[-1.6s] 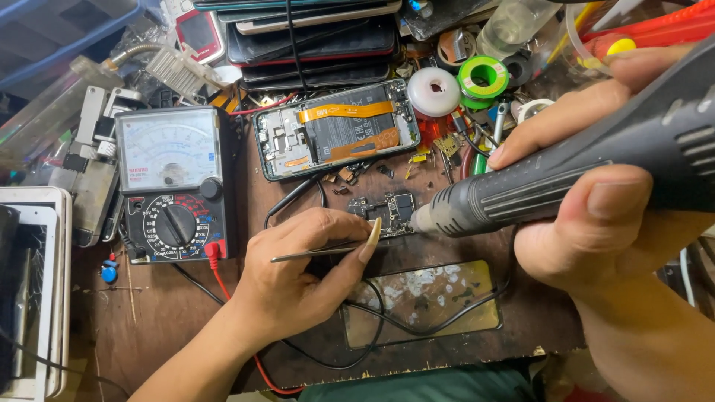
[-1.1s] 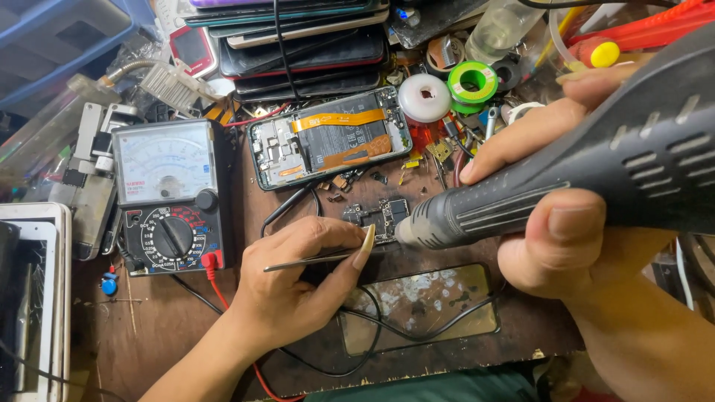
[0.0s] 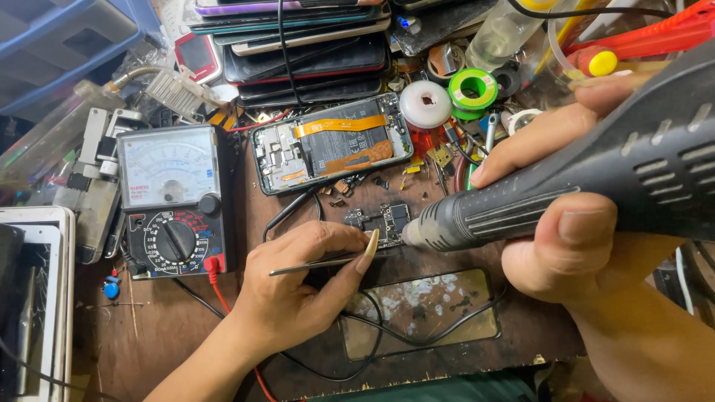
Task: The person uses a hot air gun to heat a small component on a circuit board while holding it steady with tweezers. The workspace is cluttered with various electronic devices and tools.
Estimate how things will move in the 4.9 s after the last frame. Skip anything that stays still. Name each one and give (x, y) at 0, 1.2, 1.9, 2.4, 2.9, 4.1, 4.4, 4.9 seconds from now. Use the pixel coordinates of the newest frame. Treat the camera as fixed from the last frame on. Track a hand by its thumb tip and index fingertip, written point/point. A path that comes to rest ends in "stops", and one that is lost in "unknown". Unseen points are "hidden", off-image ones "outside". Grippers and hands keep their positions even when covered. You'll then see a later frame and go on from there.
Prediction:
metal tweezers: (325, 262) (325, 263) (326, 264) (325, 263) (325, 263) (325, 265) (323, 265) (294, 262)
left hand: (365, 255)/(363, 245) (366, 255)/(362, 245) (365, 255)/(363, 245) (366, 254)/(362, 247) (365, 255)/(363, 245) (366, 255)/(365, 247) (364, 255)/(362, 245) (339, 243)/(336, 241)
right hand: (558, 178)/(526, 216) (557, 188)/(511, 219) (559, 206)/(501, 216) (553, 197)/(500, 212) (562, 205)/(493, 207) (560, 202)/(515, 221) (548, 185)/(506, 216) (543, 189)/(501, 219)

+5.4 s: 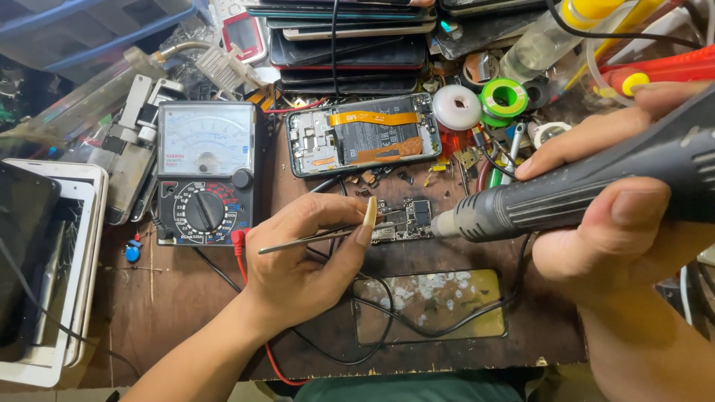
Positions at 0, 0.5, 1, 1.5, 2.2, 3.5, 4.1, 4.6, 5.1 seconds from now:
black hot air gun: (590, 182) (580, 193) (585, 187) (584, 189) (584, 188) (577, 193) stops
metal tweezers: (323, 237) (346, 246) (357, 249) stops
left hand: (365, 223)/(362, 216) (384, 238)/(381, 233) (391, 244)/(388, 239) stops
right hand: (625, 176)/(547, 198) (631, 201)/(524, 187) (625, 182)/(534, 196) (634, 191)/(529, 190) (626, 185)/(529, 186) (599, 186)/(532, 215) (603, 194)/(520, 196) (607, 193)/(517, 188) (611, 192)/(520, 181)

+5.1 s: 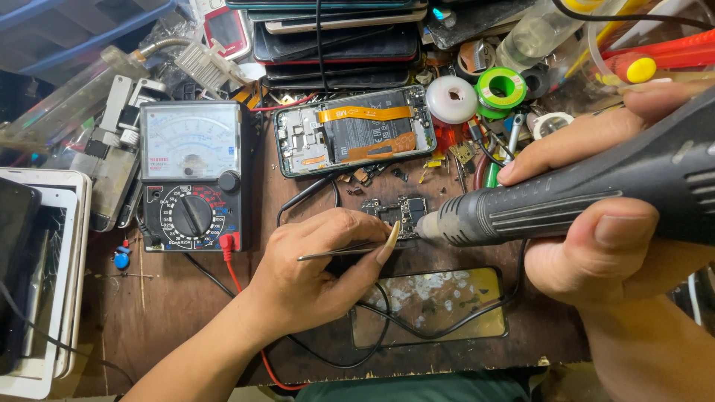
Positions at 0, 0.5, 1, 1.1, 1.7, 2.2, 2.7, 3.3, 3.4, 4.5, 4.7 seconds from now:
black hot air gun: (579, 193) (578, 193) (582, 193) (582, 194) (581, 193) (584, 194) (588, 192) (567, 193) (563, 196) (548, 196) (560, 188)
metal tweezers: (351, 252) (351, 253) (351, 252) (352, 253) (353, 252) (353, 253) (347, 251) (308, 216) (301, 209) (344, 241) (349, 244)
left hand: (385, 245)/(381, 237) (384, 243)/(381, 239) (387, 246)/(384, 238) (389, 247)/(385, 237) (388, 247)/(384, 240) (389, 247)/(385, 239) (383, 244)/(379, 236) (339, 209)/(339, 197) (335, 207)/(324, 193) (373, 244)/(365, 232) (380, 247)/(372, 235)
right hand: (617, 193)/(518, 178) (617, 198)/(522, 187) (624, 187)/(528, 193) (622, 190)/(528, 191) (619, 193)/(525, 186) (623, 195)/(526, 182) (636, 185)/(537, 188) (635, 185)/(529, 174) (645, 193)/(538, 184) (613, 197)/(518, 183) (629, 183)/(525, 179)

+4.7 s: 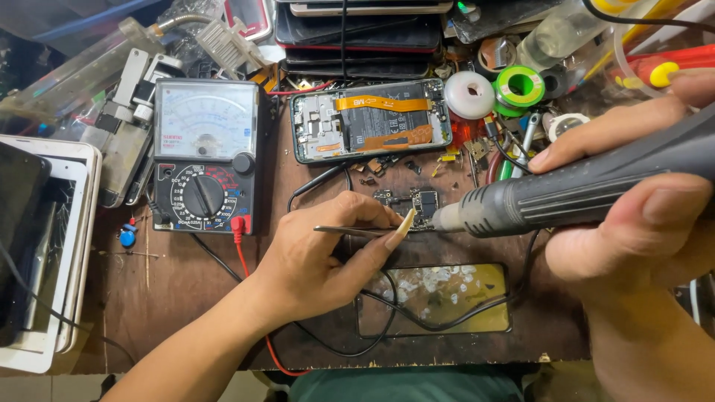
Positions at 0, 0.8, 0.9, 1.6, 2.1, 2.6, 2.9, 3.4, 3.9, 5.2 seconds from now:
black hot air gun: (588, 183) (628, 179) (627, 176) (624, 178) (622, 181) stops
right hand: (668, 177)/(547, 174) (626, 173)/(545, 206) (631, 174)/(565, 207) (629, 176)/(544, 201) (639, 184)/(538, 199) (612, 180)/(546, 204) (624, 186)/(538, 195) (613, 190)/(532, 192) (627, 179)/(541, 190) (637, 184)/(548, 204)

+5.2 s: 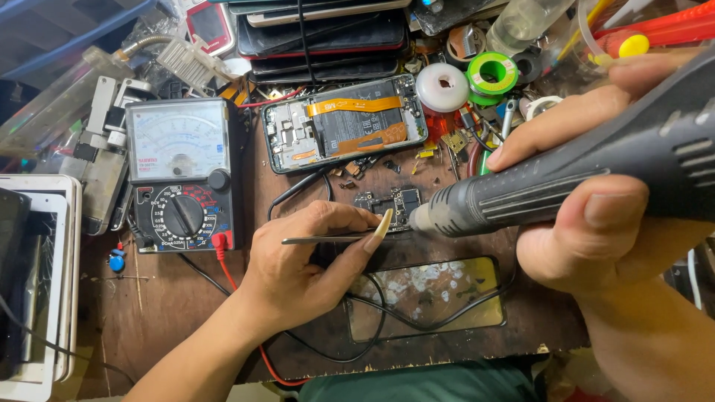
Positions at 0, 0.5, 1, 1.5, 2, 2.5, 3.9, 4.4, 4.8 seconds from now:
black hot air gun: (580, 170) (582, 164) (581, 171) (577, 177) (582, 151) (589, 144) (644, 110) (612, 118) (581, 126)
metal tweezers: (335, 239) (336, 239) (336, 239) (335, 239) (330, 234) (320, 214) (332, 219) stops
left hand: (373, 236)/(366, 225) (373, 236)/(366, 225) (376, 236)/(366, 227) (373, 237)/(366, 225) (369, 232)/(363, 215) (352, 213)/(340, 195) (365, 219)/(354, 201) (367, 220)/(356, 204) (369, 222)/(361, 205)
right hand: (588, 173)/(517, 196) (597, 160)/(520, 190) (608, 172)/(517, 181) (579, 185)/(497, 171) (587, 172)/(611, 212) (632, 129)/(558, 168) (645, 98)/(610, 97) (634, 86)/(629, 60) (649, 83)/(565, 110)

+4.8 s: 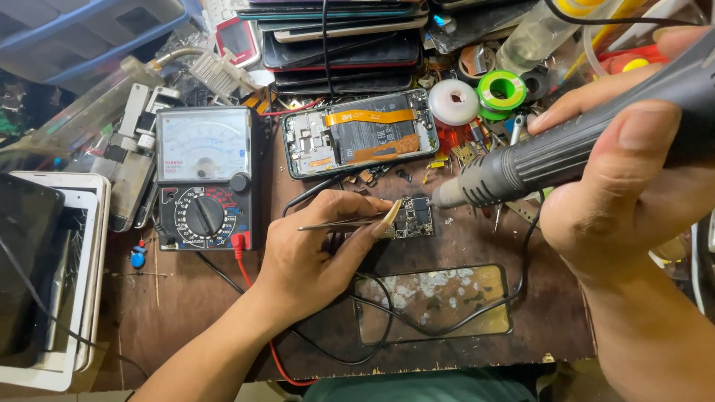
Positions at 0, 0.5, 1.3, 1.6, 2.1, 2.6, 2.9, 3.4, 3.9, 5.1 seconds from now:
black hot air gun: (583, 141) (571, 153) (552, 155) (550, 161) (552, 159) (559, 159) (563, 154) (566, 156) (554, 164) (531, 170)
left hand: (382, 226)/(374, 210) (379, 225)/(372, 209) (375, 228)/(372, 211) (371, 230)/(371, 215) (373, 230)/(373, 215) (375, 229)/(378, 214) (375, 229)/(375, 214) (377, 228)/(375, 213) (375, 229)/(371, 217) (356, 229)/(366, 217)
right hand: (644, 104)/(569, 126) (642, 111)/(556, 140) (636, 103)/(555, 146) (635, 97)/(555, 147) (632, 97)/(553, 150) (639, 121)/(557, 148) (642, 114)/(559, 149) (644, 114)/(593, 105) (625, 127)/(573, 164) (619, 147)/(564, 144)

